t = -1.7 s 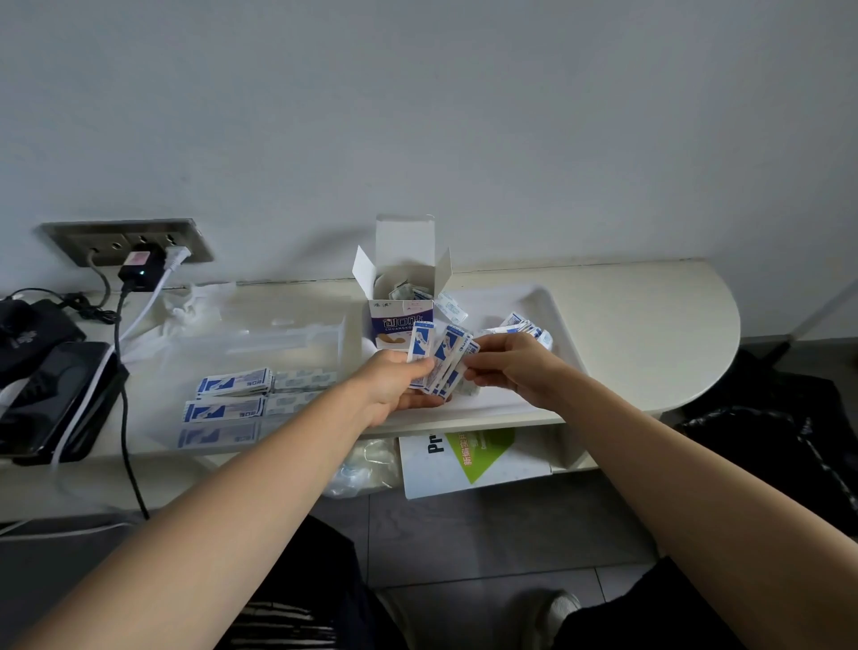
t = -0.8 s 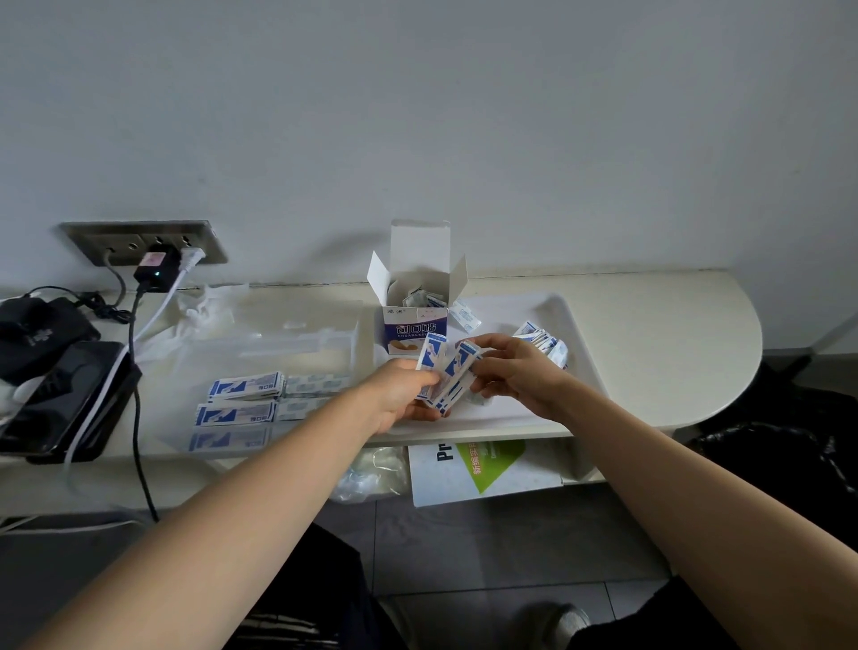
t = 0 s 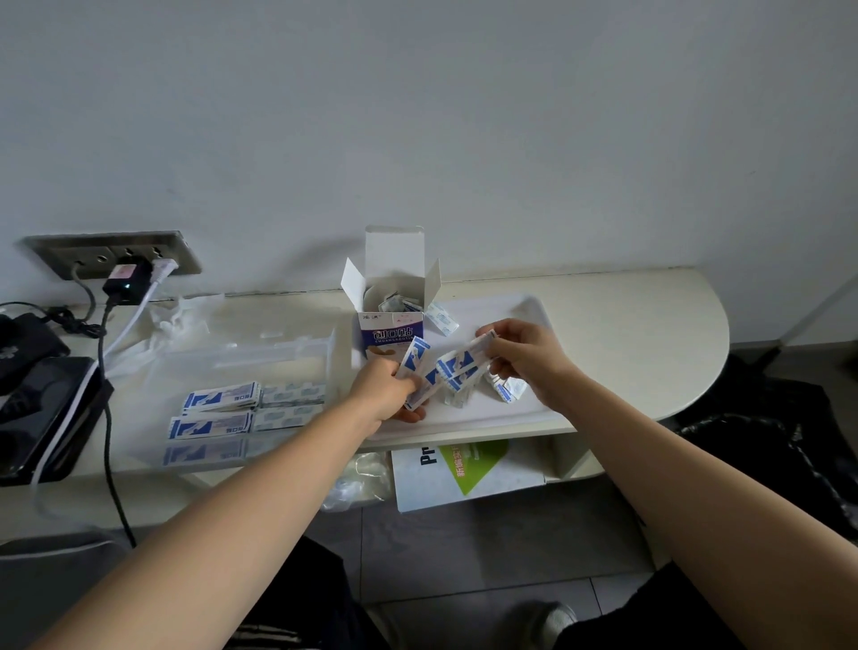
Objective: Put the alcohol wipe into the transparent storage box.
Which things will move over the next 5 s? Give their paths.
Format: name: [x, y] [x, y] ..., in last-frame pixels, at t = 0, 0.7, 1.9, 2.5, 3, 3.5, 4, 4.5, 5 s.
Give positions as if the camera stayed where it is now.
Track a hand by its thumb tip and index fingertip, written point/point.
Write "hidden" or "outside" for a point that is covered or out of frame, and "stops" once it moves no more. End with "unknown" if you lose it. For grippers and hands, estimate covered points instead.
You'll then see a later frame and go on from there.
stack of blue-and-white packets: [440, 370] [432, 372] [445, 367] [429, 378] [426, 398] [431, 363] [302, 348] [239, 376] [231, 385]
left hand: [421, 379]/[424, 379] [400, 357]/[413, 365] [427, 374]/[423, 384] [415, 393]/[412, 369] [402, 399]/[412, 388] [404, 369]/[412, 366] [251, 356]/[278, 354] [129, 384]/[133, 379] [144, 392]/[141, 385]
right hand: [490, 351]/[481, 346] [466, 367]/[467, 359] [477, 375]/[479, 366] [447, 376]/[438, 366] [445, 400]/[441, 391] [446, 371]/[442, 370] [317, 346]/[318, 344] [244, 372]/[250, 374] [226, 385]/[249, 382]

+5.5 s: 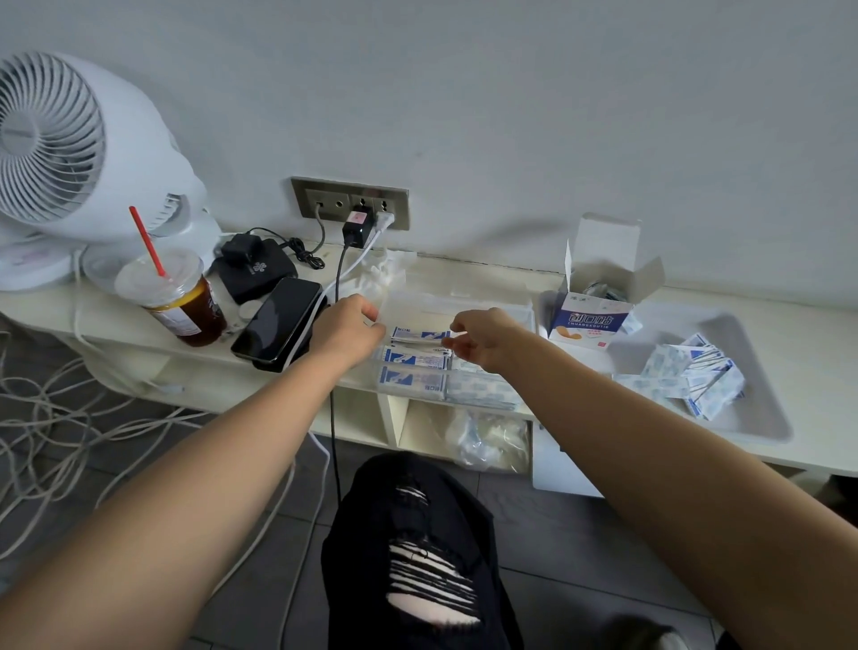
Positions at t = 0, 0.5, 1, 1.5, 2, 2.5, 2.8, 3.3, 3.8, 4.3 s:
stack of blue-and-white packets: [421, 335] [396, 334] stops
stack of pale patterned packets: [649, 385] [649, 385] [666, 372] [670, 362] [667, 357] [650, 372] [638, 383] [631, 381] [629, 383] [634, 377]
left hand: [381, 321]/[375, 312] [526, 303]/[532, 303] [647, 383]/[630, 354] [640, 370]/[634, 364] [638, 369]/[648, 372] [621, 362]/[619, 357] [616, 374]/[613, 367] [603, 380]/[607, 371] [603, 382]/[610, 372] [608, 372]/[610, 374]
right hand: [456, 331]/[455, 329] [608, 320]/[589, 319] [667, 390]/[681, 363] [679, 375]/[691, 342] [675, 370]/[663, 367] [661, 386]/[665, 375] [653, 385]/[644, 369] [655, 385]/[639, 379] [659, 387]/[646, 380] [653, 376]/[642, 372]

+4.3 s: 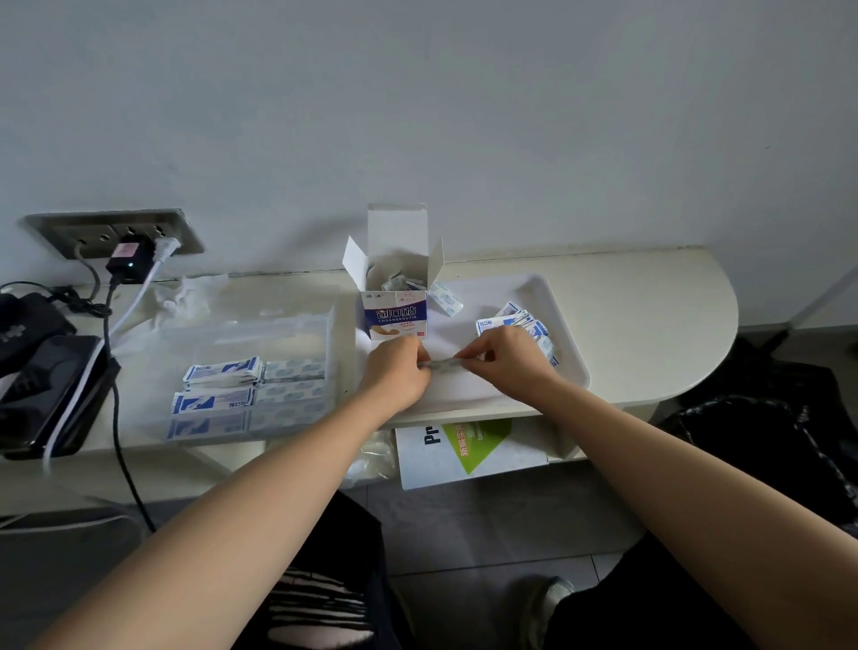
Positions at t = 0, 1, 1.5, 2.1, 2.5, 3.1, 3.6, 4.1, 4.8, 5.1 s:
stack of pale patterned packets: [444, 363] [316, 329] [279, 340] [293, 346] [312, 362] [312, 374] [312, 372] [305, 371] [295, 370] [295, 370]
stack of pale patterned packets: [544, 348] [544, 348] [544, 348] [544, 348] [544, 348] [544, 348] [544, 348] [544, 348] [509, 357] [510, 357]
left hand: [423, 363]/[427, 364] [284, 324]/[296, 324] [259, 340]/[248, 329] [287, 357]/[288, 340] [291, 362]/[299, 357] [300, 369]/[303, 359] [302, 391]/[305, 376] [385, 311]/[385, 313] [494, 362]/[486, 366] [489, 357]/[488, 357]
right hand: [464, 357]/[456, 354] [354, 329]/[354, 321] [325, 341]/[319, 331] [321, 333]/[319, 326] [329, 355]/[328, 351] [323, 358]/[318, 361] [325, 358]/[318, 363] [425, 324]/[413, 326] [536, 369]/[523, 349] [537, 368]/[532, 354]

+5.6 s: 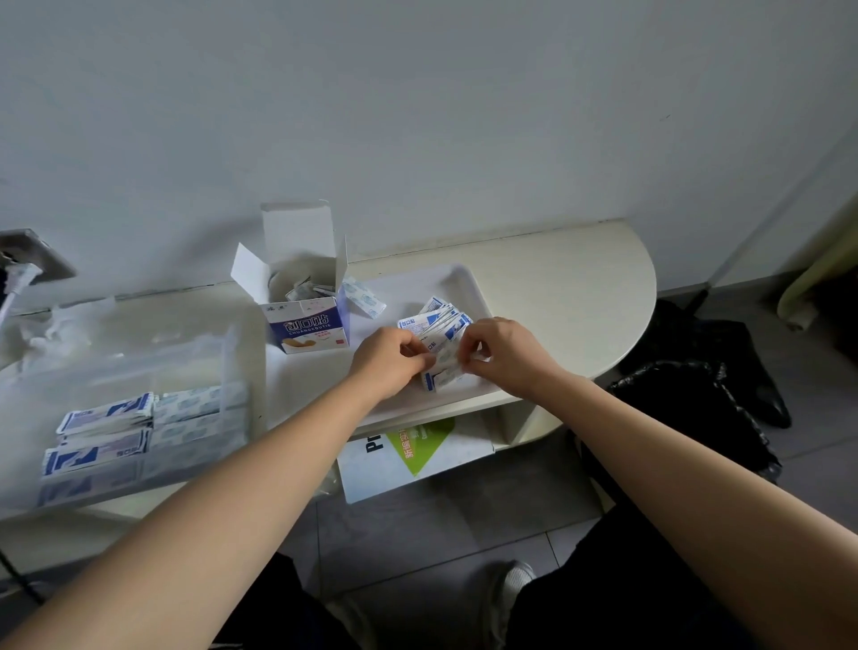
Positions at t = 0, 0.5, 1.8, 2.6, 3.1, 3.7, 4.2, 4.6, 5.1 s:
stack of pale patterned packets: [445, 351] [446, 347] [364, 378] [201, 357] [127, 385] [190, 401] [205, 403] stops
left hand: [436, 357]/[430, 356] [429, 350]/[431, 349] [339, 381]/[348, 377] [200, 350]/[211, 354] [123, 379]/[122, 385] [161, 385]/[167, 388] [158, 387]/[164, 381] [207, 393]/[211, 395] [200, 392]/[209, 385]
right hand: [467, 365]/[463, 363] [467, 363]/[465, 359] [392, 376]/[382, 372] [261, 340]/[257, 329] [183, 372]/[185, 361] [229, 372]/[225, 362] [227, 377]/[216, 363] [229, 379]/[218, 363] [233, 383]/[220, 366]

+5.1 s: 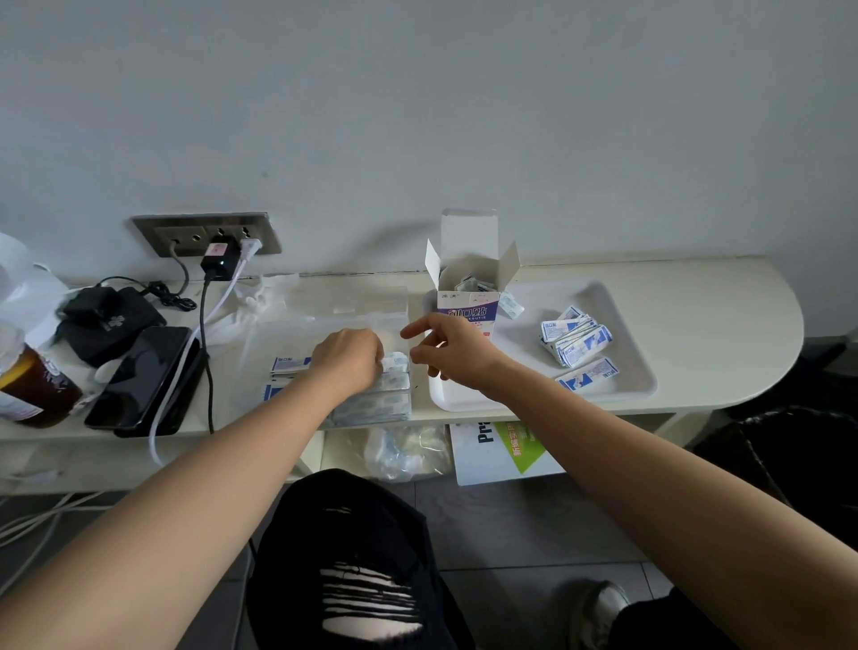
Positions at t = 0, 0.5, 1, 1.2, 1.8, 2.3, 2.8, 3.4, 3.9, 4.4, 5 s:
stack of pale patterned packets: [387, 366] [369, 367] stops
thick stack of blue-and-white packets: [583, 344] [583, 344] [583, 344] [574, 353] [585, 350] [585, 356] [581, 363] [574, 360] [578, 372] [565, 376] [554, 366]
left hand: [376, 357]/[379, 353] [371, 347]/[370, 361] [537, 342]/[541, 344] [539, 338]/[542, 324] [570, 341]/[559, 322] [562, 350]/[567, 331] [578, 354]/[569, 349] [560, 357]/[557, 334] [554, 363]/[562, 356] [534, 374]/[541, 367] [536, 373]/[546, 372]
right hand: [415, 351]/[405, 336] [442, 349]/[432, 333] [585, 382]/[572, 362] [579, 385]/[576, 364] [603, 378]/[596, 373] [595, 384]/[584, 364] [594, 374]/[592, 364] [588, 372]/[588, 361] [596, 373]/[595, 367] [587, 379]/[583, 374] [569, 377]/[570, 369]

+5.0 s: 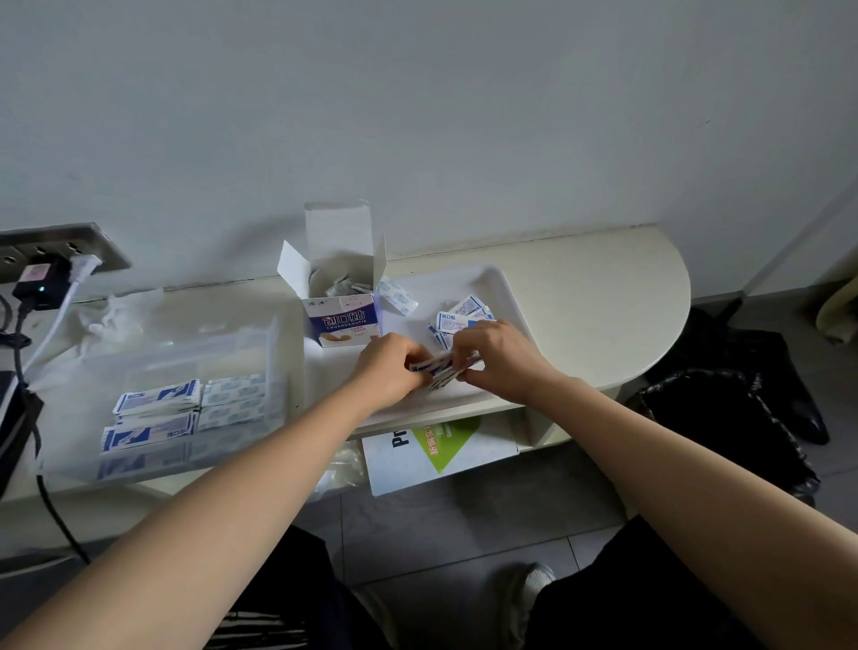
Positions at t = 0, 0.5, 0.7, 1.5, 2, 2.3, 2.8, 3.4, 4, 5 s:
thick stack of blue-and-white packets: [445, 366] [421, 369] [423, 372] [411, 367] [365, 331] [249, 340] [115, 381] [138, 404] [154, 397] [158, 407]
left hand: [427, 375]/[437, 373] [403, 376]/[408, 361] [400, 383]/[398, 364] [388, 375]/[392, 362] [331, 324]/[349, 319] [220, 337]/[221, 329] [80, 383]/[64, 383] [64, 403]/[68, 396] [94, 382]/[109, 376] [169, 352]/[175, 352]
right hand: [461, 375]/[461, 367] [431, 382]/[426, 355] [446, 383]/[442, 360] [440, 373]/[435, 368] [393, 342]/[395, 336] [290, 339]/[303, 339] [161, 369]/[179, 360] [184, 390]/[188, 388] [182, 385]/[208, 373] [213, 340]/[202, 344]

